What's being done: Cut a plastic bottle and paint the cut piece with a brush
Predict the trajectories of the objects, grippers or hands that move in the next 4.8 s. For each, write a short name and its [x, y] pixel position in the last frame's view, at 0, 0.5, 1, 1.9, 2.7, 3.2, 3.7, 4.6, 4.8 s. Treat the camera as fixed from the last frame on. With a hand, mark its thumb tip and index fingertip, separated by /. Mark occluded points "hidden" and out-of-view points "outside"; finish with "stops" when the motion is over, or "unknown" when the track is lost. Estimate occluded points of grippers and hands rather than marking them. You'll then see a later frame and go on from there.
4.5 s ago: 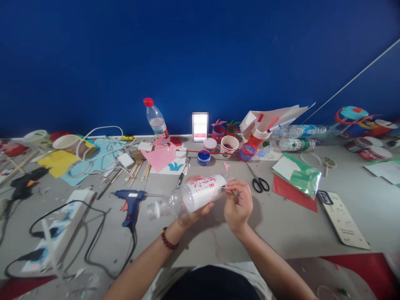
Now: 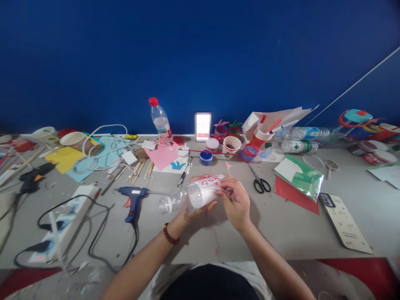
clear uncapped plastic bottle: [195, 195] hidden hidden [202, 187] [203, 190] [203, 188] [200, 175] [210, 201] [211, 203]
white bottle label with red characters: [205, 191] [207, 191] [205, 192] [211, 185] [215, 189] [214, 186] [204, 190] [215, 191] [223, 187]
right hand: [219, 189]/[218, 188] [221, 187]/[218, 190] [222, 191]/[217, 193] [223, 186]/[220, 190] [228, 193]/[222, 196] [220, 188]/[217, 190] [198, 218]/[196, 221] [226, 194]/[218, 187] [245, 180]/[229, 177]

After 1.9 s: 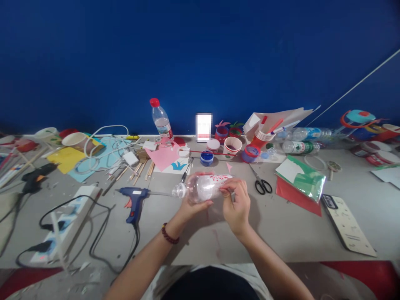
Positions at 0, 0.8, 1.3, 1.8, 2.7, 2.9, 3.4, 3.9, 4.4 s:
clear uncapped plastic bottle: [203, 188] [204, 191] [204, 189] [201, 176] [212, 202] [212, 204] [211, 205] [209, 206] [205, 206]
white bottle label with red characters: [212, 186] [216, 190] [216, 187] [205, 191] [216, 192] [225, 188] [234, 185] [226, 187] [228, 189]
left hand: [214, 202]/[202, 175] [216, 203]/[206, 181] [215, 198]/[204, 180] [180, 177]/[196, 172] [183, 189]/[202, 169] [190, 192]/[205, 171] [195, 190]/[201, 175] stops
right hand: [225, 187]/[222, 191] [230, 194]/[224, 197] [222, 188]/[218, 191] [200, 219]/[197, 222] [228, 195]/[219, 188] [247, 181]/[231, 178] [260, 204]/[235, 177] [228, 192]/[225, 182] [217, 194]/[219, 184]

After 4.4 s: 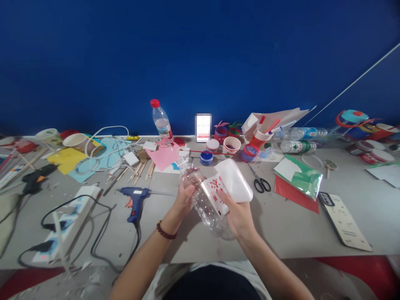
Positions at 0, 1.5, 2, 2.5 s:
clear uncapped plastic bottle: [206, 203] [198, 200] [199, 199] [197, 197]
white bottle label with red characters: [227, 187] hidden [244, 229] [263, 213]
left hand: [194, 185]/[197, 170] [195, 194]/[199, 174] [195, 191]/[199, 176] [184, 178]/[194, 168]

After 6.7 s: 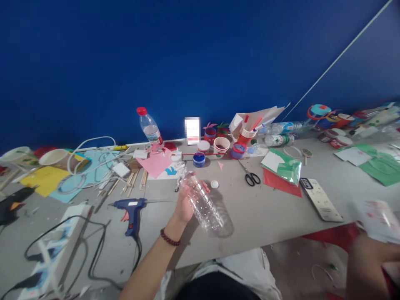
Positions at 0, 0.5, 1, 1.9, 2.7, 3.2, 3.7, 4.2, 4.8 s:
clear uncapped plastic bottle: [202, 203] [202, 198] [202, 203] [206, 203] [207, 204] [207, 205] [207, 205] [215, 224] [208, 220]
white bottle label with red characters: hidden hidden [268, 218] [259, 232] [254, 232] [256, 229] [259, 238] [238, 218] [238, 206]
left hand: [189, 183]/[196, 174] [194, 184]/[198, 175] [196, 190]/[195, 176] [202, 192]/[199, 177] [202, 194]/[199, 178] [202, 194]/[199, 178] [204, 194]/[200, 178] [212, 219]/[220, 196] [202, 212]/[216, 194]

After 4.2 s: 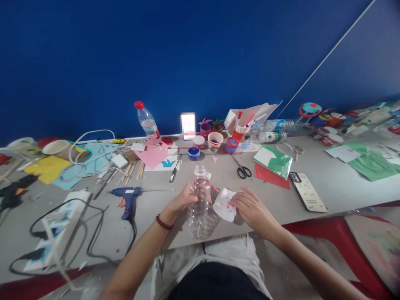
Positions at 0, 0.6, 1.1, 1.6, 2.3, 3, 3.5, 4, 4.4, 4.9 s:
clear uncapped plastic bottle: [200, 204] [194, 201] [194, 199] [196, 197] [197, 196] [192, 189] [188, 188] [187, 185] [186, 185] [190, 180]
white bottle label with red characters: [226, 204] [223, 190] [287, 241] [285, 215] [286, 211] [288, 214] [281, 204] [286, 200] stops
black-handled scissors: [241, 168] [241, 168] [241, 168] [241, 168] [241, 168] [241, 168] [241, 168] [240, 169] [241, 170] [229, 175]
left hand: [197, 199]/[207, 181] [189, 192]/[204, 181] [188, 188]/[205, 179] [190, 188]/[204, 177] [193, 187]/[203, 175] [186, 177]/[193, 169] [179, 173]/[188, 168] [178, 165]/[187, 165] [174, 165]/[187, 164] [186, 169]/[187, 161]
right hand: [240, 204]/[230, 204] [238, 188]/[231, 195] [285, 219]/[283, 224] [280, 201]/[275, 201] [283, 215]/[277, 202] [283, 209]/[283, 201] [277, 195]/[275, 191] [245, 176]/[243, 174] [242, 174]/[245, 175] [227, 180]/[228, 177]

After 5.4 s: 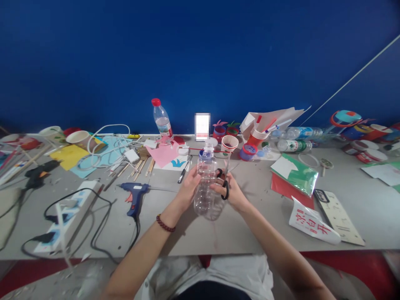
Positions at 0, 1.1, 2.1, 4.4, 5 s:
clear uncapped plastic bottle: [206, 181] [217, 174] [211, 175] [207, 174] [212, 178]
black-handled scissors: [224, 178] [229, 181] [228, 174] hidden [237, 193]
left hand: [203, 175]/[206, 166] [214, 182]/[210, 179] [212, 180]/[209, 179] [213, 183]/[206, 186] [219, 188]/[210, 189]

